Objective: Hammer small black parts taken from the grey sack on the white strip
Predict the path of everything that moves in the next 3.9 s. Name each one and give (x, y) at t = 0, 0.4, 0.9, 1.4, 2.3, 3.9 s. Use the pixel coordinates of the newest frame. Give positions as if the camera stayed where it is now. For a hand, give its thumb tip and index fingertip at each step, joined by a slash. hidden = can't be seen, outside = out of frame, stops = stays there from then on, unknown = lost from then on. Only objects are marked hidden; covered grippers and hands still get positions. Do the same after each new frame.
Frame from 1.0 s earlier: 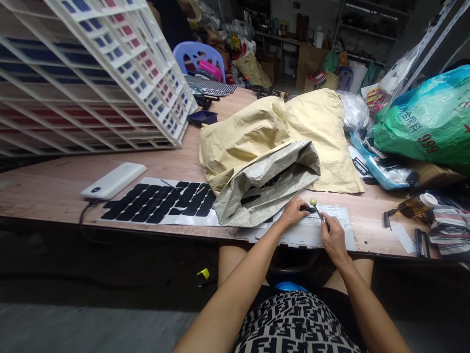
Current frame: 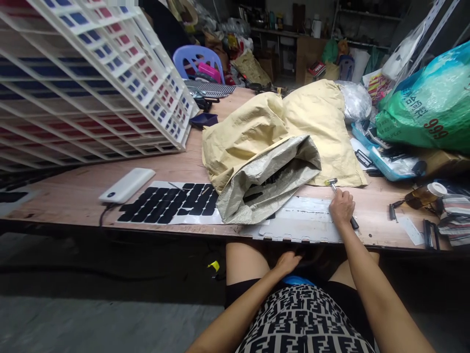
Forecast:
small hammer with yellow tip: (339, 198) (339, 198) (339, 199) (340, 198) (325, 215) (338, 197)
small black plastic part: hidden hidden (274, 194) (311, 207) (309, 205) hidden
left hand: (304, 255)/(302, 257) (291, 217)/(291, 221) (280, 197)/(279, 194) (310, 212)/(310, 203) (309, 208)/(310, 203) (306, 264)/(306, 259)
right hand: (337, 198)/(337, 190) (337, 197)/(337, 189) (336, 198)/(337, 190) (337, 198)/(337, 190) (329, 219)/(324, 211) (336, 195)/(336, 188)

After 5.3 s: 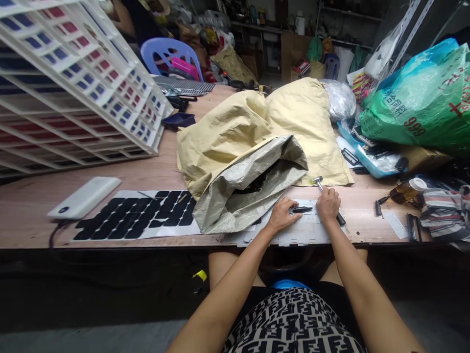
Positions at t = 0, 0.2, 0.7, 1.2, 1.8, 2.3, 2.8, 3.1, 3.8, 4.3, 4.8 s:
small hammer with yellow tip: (326, 197) (327, 198) (319, 216) (312, 215) (328, 202) (327, 201) (327, 201) (327, 202) (327, 202) (327, 203) (315, 217)
small black plastic part: (302, 210) (302, 208) (301, 208) (298, 207) (303, 204) (305, 234) hidden hidden hidden hidden hidden
left hand: (300, 213)/(300, 206) (298, 211)/(299, 207) (299, 210)/(299, 207) (299, 210)/(299, 206) (298, 204)/(298, 208) (295, 236)/(300, 235) (290, 265)/(291, 265) (274, 207)/(278, 208) (302, 210)/(301, 206) stops
right hand: (323, 195)/(323, 188) (327, 195)/(325, 188) (320, 221)/(317, 212) (314, 221)/(310, 211) (326, 200)/(324, 192) (325, 201)/(324, 193) (325, 201)/(324, 192) (325, 201)/(324, 192) (324, 202)/(324, 193) (327, 202)/(324, 194) (319, 221)/(314, 212)

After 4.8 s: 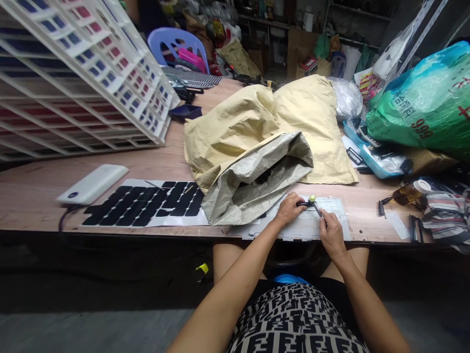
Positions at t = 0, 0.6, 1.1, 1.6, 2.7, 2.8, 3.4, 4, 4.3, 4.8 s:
small hammer with yellow tip: (319, 214) (331, 196) (332, 193) (333, 194) (332, 194) (332, 194) (334, 195) (322, 210) (317, 211) (334, 194)
small black plastic part: (305, 204) (306, 203) (308, 259) hidden hidden hidden hidden hidden hidden hidden
small black plastic part: hidden hidden hidden hidden (285, 189) (298, 197) (305, 201) stops
left hand: (306, 207)/(306, 203) (305, 206)/(304, 203) (305, 262)/(308, 253) (300, 259)/(301, 259) (285, 193)/(286, 189) (296, 200)/(297, 196) (305, 205)/(306, 201) stops
right hand: (323, 217)/(319, 209) (331, 196)/(328, 189) (330, 192)/(330, 186) (330, 192)/(330, 185) (330, 193)/(330, 186) (330, 193)/(330, 186) (334, 197)/(331, 189) (325, 215)/(321, 206) (320, 217)/(316, 208) (333, 190)/(331, 184)

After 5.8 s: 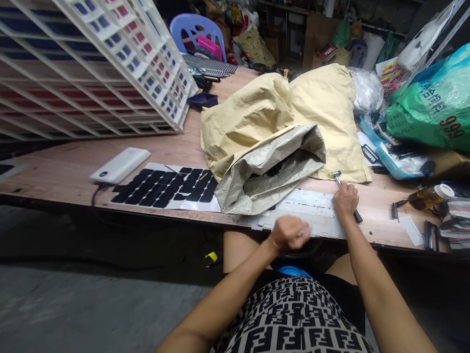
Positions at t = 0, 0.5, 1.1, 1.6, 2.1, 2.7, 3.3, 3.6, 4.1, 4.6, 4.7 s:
small hammer with yellow tip: (343, 191) (344, 192) (344, 192) (335, 208) (332, 208) (342, 192) stops
small black plastic part: hidden hidden (316, 198) (317, 198) (317, 198) (316, 199) (301, 255) hidden hidden hidden hidden
left hand: (309, 228)/(303, 233) (261, 182)/(260, 182) (315, 203)/(316, 198) (316, 201)/(316, 198) (316, 201)/(317, 198) (316, 202)/(316, 199) (302, 255)/(301, 255) (303, 258)/(300, 256) (266, 176)/(265, 180) (257, 180)/(252, 179) (260, 180)/(254, 180)
right hand: (341, 190)/(342, 183) (341, 191)/(342, 184) (342, 191)/(342, 184) (338, 213)/(334, 205) (334, 214)/(330, 204) (342, 189)/(340, 182) (338, 190)/(340, 183) stops

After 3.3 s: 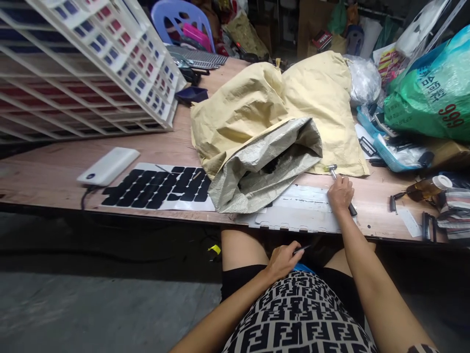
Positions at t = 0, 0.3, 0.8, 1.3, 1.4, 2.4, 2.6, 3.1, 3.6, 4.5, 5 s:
small hammer with yellow tip: (339, 184) (339, 184) (339, 185) (339, 185) (339, 185) (342, 194) (329, 205) (326, 205) (331, 190) (339, 188) (340, 188)
left hand: (301, 250)/(300, 250) (302, 252)/(299, 251) (262, 172)/(260, 176) (252, 177)/(248, 176) (255, 176)/(250, 176) (309, 197)/(310, 192) stops
right hand: (336, 184)/(337, 176) (336, 184)/(338, 177) (336, 184)/(338, 177) (336, 184)/(337, 178) (336, 185)/(337, 178) (341, 197)/(338, 189) (331, 210)/(327, 202) (328, 210)/(324, 201) (332, 194)/(329, 186) (338, 186)/(338, 180) (337, 187)/(338, 180)

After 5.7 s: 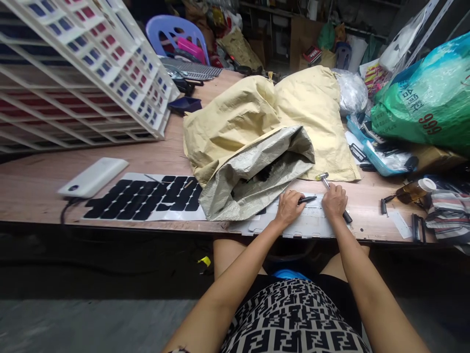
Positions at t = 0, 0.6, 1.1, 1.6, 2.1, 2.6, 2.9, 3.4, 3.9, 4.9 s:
small hammer with yellow tip: (332, 192) (326, 206) (319, 206) (329, 186) (329, 186) (329, 186) (329, 186) (328, 187) (334, 189) (321, 211)
small black plastic part: (307, 199) (306, 199) (306, 198) (307, 199) (309, 246) hidden hidden hidden hidden hidden
small black plastic part: hidden hidden hidden hidden hidden hidden hidden (280, 185) (303, 201) (304, 199)
left hand: (304, 202)/(304, 198) (305, 202)/(305, 198) (306, 202)/(306, 198) (305, 202)/(305, 197) (303, 246)/(305, 240) (303, 260)/(305, 254) (261, 179)/(260, 178) (282, 188)/(280, 183) (304, 204)/(304, 200) (305, 204)/(305, 199)
right hand: (329, 191)/(329, 185) (328, 208)/(325, 201) (320, 212)/(316, 203) (329, 187)/(327, 180) (327, 185)/(327, 179) (326, 186)/(327, 180) (326, 186)/(327, 180) (326, 187)/(327, 181) (332, 190)/(331, 182) (322, 215)/(318, 206)

